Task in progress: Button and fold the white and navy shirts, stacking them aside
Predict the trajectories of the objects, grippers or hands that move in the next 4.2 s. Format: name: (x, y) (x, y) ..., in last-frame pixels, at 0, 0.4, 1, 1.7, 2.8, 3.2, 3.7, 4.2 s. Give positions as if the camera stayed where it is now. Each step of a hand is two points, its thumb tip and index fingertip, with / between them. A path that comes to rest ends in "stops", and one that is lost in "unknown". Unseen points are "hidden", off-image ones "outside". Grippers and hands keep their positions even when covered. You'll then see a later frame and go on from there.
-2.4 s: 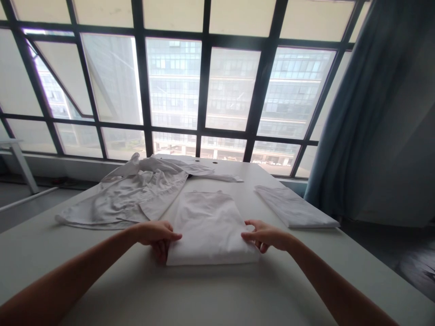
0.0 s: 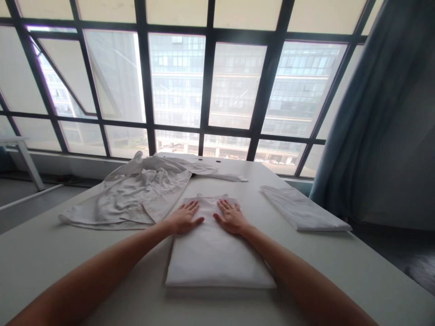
folded white shirt: (214, 238) (214, 238) (222, 242) (233, 240) (281, 217) (300, 208) stops
white button-up shirt: (132, 195) (132, 195) (132, 195) (132, 195) (132, 195) (132, 195) (132, 195) (122, 195)
left hand: (205, 219)/(201, 206) (203, 221)/(203, 209) (210, 243)/(213, 232) (195, 223)/(195, 208) (191, 220)/(192, 212) (191, 220)/(192, 212) (166, 207)/(158, 200) (176, 196)/(176, 199)
right hand: (214, 215)/(217, 203) (222, 212)/(226, 202) (243, 216)/(250, 214) (255, 216)/(259, 219) unknown

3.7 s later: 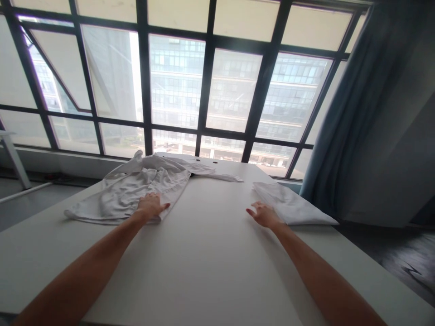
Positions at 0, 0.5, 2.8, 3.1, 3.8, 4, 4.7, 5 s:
white button-up shirt: (134, 189) (132, 191) (180, 227) (212, 215) (211, 225) stops
left hand: (170, 204)/(161, 198) (180, 194)/(180, 197) (151, 184)/(148, 183) (168, 177)/(167, 172) (178, 229)/(191, 210) (187, 223)/(189, 218) (207, 203)/(204, 203) (211, 198)/(205, 201)
right hand: (249, 210)/(252, 206) (232, 221)/(231, 217) unknown

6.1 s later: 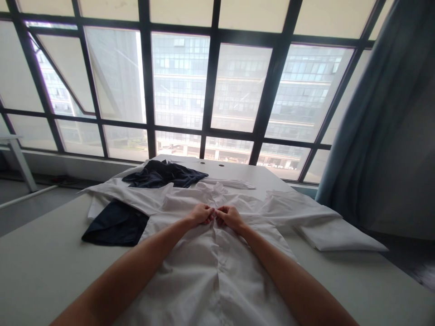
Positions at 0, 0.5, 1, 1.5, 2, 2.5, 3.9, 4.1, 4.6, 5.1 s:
left hand: (220, 208)/(214, 216) (219, 209)/(215, 218) (223, 210)/(214, 219) (218, 211)/(212, 220) (215, 213)/(214, 218) (213, 213)/(211, 214) unknown
right hand: (212, 211)/(214, 215) (218, 214)/(216, 215) (214, 215)/(216, 216) (214, 215)/(215, 216) (218, 213)/(219, 218) (217, 213)/(219, 219) (217, 218)/(216, 224) stops

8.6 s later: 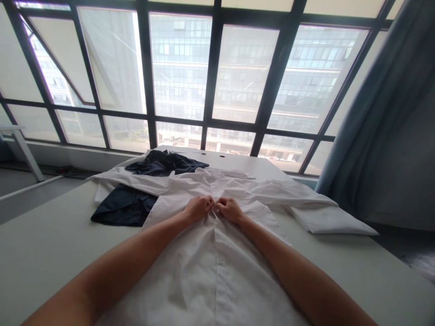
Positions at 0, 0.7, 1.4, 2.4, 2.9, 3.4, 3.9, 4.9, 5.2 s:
white button-up shirt: (215, 235) (214, 252) (219, 259) (218, 251) (214, 242) (213, 231) (213, 218) (212, 228) (212, 227)
left hand: (213, 203)/(212, 205) (212, 236)/(212, 240) outside (196, 252)/(203, 230) (187, 218)/(190, 205) (198, 192)/(194, 194) (202, 179)/(209, 172) (200, 183)/(196, 179) (200, 178)/(199, 181)
right hand: (216, 205)/(216, 210) (215, 239)/(220, 243) outside (250, 246)/(243, 221) (245, 220)/(246, 212) (222, 188)/(222, 177) (217, 176)/(221, 187) (224, 178)/(228, 186) (228, 178)/(227, 180)

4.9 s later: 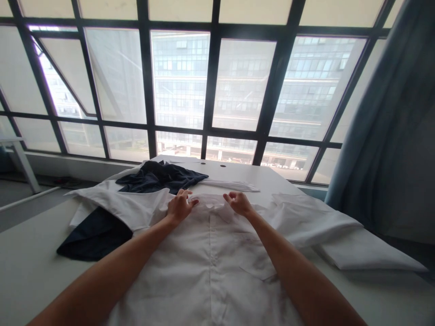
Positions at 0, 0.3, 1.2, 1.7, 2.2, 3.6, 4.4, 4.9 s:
left hand: (196, 200)/(192, 195) (196, 194)/(195, 198) (196, 206)/(199, 189) (202, 203)/(199, 194) (202, 199)/(203, 189) (197, 205)/(197, 208) (230, 210)/(227, 212) (225, 214)/(222, 212)
right hand: (223, 195)/(229, 203) (228, 195)/(228, 196) (235, 191)/(236, 185) (237, 194)/(235, 187) (209, 206)/(210, 204) (234, 205)/(230, 205) (231, 192)/(230, 195) (231, 196)/(229, 192)

